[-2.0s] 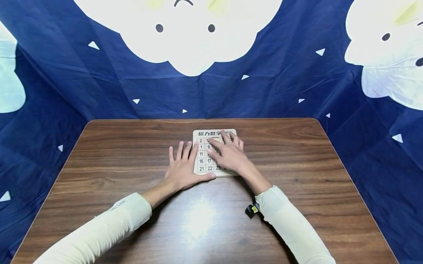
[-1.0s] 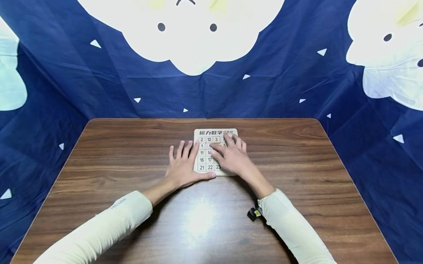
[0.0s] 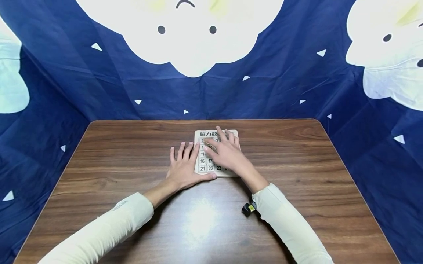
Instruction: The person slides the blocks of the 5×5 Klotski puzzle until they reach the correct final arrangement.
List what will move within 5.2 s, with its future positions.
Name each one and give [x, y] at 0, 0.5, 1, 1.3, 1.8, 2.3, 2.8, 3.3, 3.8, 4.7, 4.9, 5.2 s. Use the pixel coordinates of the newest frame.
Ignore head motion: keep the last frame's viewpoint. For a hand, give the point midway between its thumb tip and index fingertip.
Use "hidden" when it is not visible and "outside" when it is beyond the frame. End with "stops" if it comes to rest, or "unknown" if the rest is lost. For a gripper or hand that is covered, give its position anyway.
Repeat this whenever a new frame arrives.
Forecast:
right hand: [199, 145] [205, 145] [198, 148] [200, 142] [224, 152] [214, 151] [206, 146] [226, 146] [217, 152] [219, 150] [223, 145] [225, 150]

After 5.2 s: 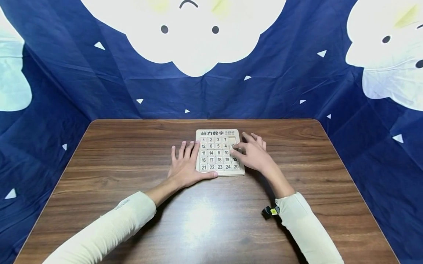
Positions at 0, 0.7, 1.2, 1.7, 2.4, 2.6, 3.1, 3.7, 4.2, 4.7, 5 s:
right hand: [226, 150] [226, 145] [220, 144] [217, 149] [206, 151] [211, 149] [201, 151] [195, 146] [201, 145] [198, 145] [211, 144]

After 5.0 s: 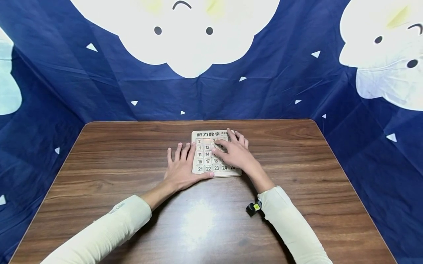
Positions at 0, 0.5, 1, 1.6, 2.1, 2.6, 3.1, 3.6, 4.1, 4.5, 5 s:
right hand: [207, 146] [207, 144] [207, 146] [214, 146] [219, 150] [221, 145] [215, 144] [219, 142] [213, 143] [203, 142] [208, 142]

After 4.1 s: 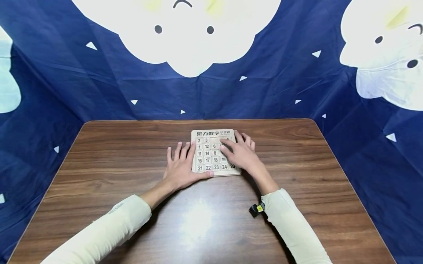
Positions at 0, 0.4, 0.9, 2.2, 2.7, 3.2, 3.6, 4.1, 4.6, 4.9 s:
right hand: [213, 143] [203, 142] [208, 141] [195, 145] [217, 150] [206, 154] [201, 153] [195, 153] [205, 153] [203, 153]

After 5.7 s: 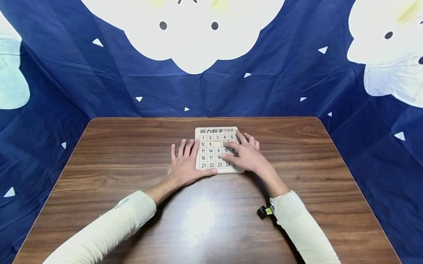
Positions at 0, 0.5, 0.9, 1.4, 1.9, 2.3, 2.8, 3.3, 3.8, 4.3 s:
number 7 tile: hidden [232, 143] [226, 144] [225, 143] [225, 143] [225, 143] [225, 143] [225, 143] [219, 144] [218, 143]
number 8 tile: [218, 150] [218, 150] [218, 150] [218, 150] [218, 150] [219, 150] [225, 150] [226, 150] [226, 150] [226, 146]
number 13 tile: [225, 144] [218, 143] [218, 143] [218, 143] [218, 143] [218, 143] [218, 143] [219, 150] stops
right hand: [217, 150] [224, 146] [220, 148] [225, 147] [224, 152] [216, 152] [217, 151] [214, 155] [211, 149] [217, 150]

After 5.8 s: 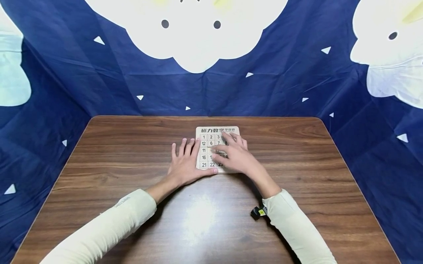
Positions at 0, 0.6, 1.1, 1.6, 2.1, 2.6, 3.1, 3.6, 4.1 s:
right hand: [206, 153] [206, 152] [199, 156] [201, 150] [213, 149] [212, 148] [216, 149] [228, 148] [226, 152]

